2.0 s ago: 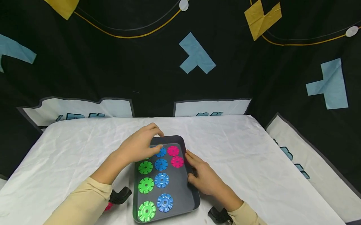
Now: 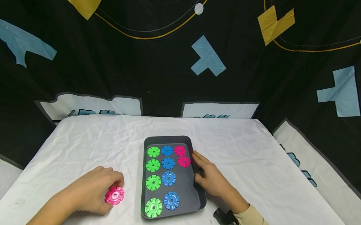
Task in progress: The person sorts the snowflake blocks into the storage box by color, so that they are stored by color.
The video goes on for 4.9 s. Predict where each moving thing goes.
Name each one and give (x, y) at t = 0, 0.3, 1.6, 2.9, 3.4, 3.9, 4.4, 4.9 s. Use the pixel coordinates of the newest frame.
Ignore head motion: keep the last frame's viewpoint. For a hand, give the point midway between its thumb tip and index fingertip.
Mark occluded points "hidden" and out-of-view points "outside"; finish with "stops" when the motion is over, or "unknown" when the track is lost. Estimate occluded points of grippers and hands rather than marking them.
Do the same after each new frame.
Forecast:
pink snowflake block: (115, 196) (115, 191) (162, 168) (186, 176) stops
left hand: (113, 196) (113, 192) (158, 168) (180, 174) (173, 156) (145, 155) (107, 175) (90, 196)

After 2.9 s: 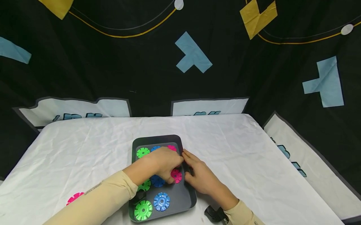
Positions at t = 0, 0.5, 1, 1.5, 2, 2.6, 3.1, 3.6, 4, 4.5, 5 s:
pink snowflake block: (77, 201) (77, 201) (77, 201) (77, 201) (74, 203) (76, 203) (86, 201) (106, 185) (127, 176) (161, 172) hidden
left hand: (170, 174) (161, 156) (131, 157) (92, 180) (75, 203) (77, 203) (85, 202) (104, 188) (125, 177) (156, 173) unknown

